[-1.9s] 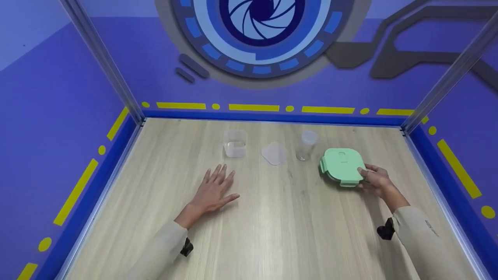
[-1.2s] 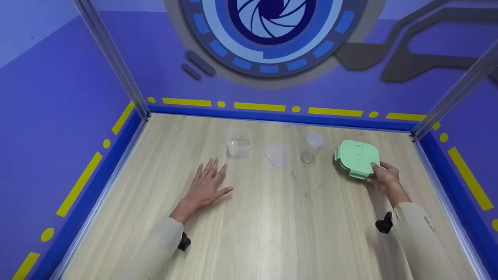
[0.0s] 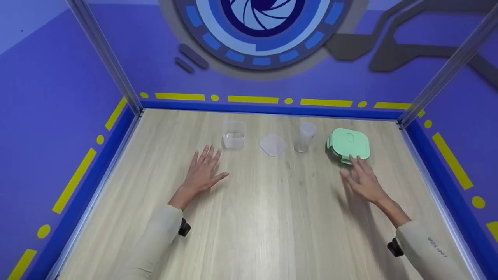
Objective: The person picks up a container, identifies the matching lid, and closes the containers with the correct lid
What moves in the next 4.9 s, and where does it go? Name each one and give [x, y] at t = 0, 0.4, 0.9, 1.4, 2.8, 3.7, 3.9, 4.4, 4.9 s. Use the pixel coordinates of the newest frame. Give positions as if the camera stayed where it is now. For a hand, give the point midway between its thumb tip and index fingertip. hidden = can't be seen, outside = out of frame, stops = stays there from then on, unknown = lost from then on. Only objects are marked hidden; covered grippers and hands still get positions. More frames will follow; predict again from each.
clear square container: [233, 135] [233, 135] [233, 135] [234, 135] [265, 177] stops
translucent square lid: [273, 145] [273, 145] [273, 145] [273, 145] [273, 145] [272, 145] [274, 148] [280, 158] [294, 169]
left hand: [227, 164] [226, 162] [226, 151] [233, 134] [263, 176] [265, 181] stops
right hand: [348, 168] [336, 176] [327, 177] unknown

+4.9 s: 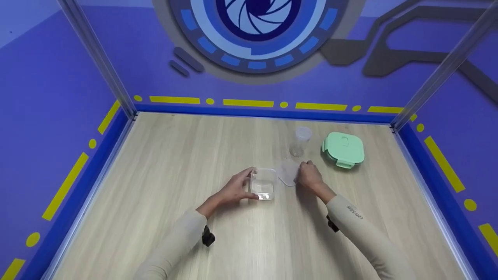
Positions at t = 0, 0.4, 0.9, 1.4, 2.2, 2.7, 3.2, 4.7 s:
translucent square lid: [289, 173] [295, 177] [299, 174] [301, 171] [289, 166] [275, 169] [271, 173] [271, 174]
right hand: [302, 178] [306, 184] [311, 177] [315, 175] [298, 168] [282, 182] [280, 188] [278, 179]

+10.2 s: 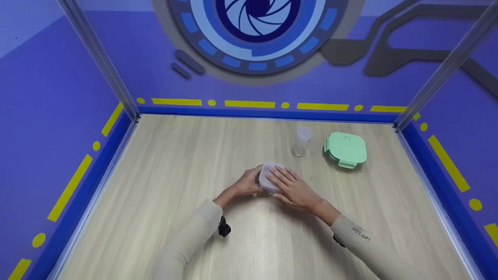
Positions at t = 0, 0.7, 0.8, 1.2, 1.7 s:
clear square container: [270, 180] [251, 171] [244, 167] [225, 149] [216, 137]
translucent square lid: [272, 176] [251, 166] [244, 162] [224, 144] [216, 132]
left hand: [272, 182] [250, 174] [243, 170] [222, 154] [215, 145]
right hand: [274, 188] [291, 186] [293, 186] [298, 184] [303, 182]

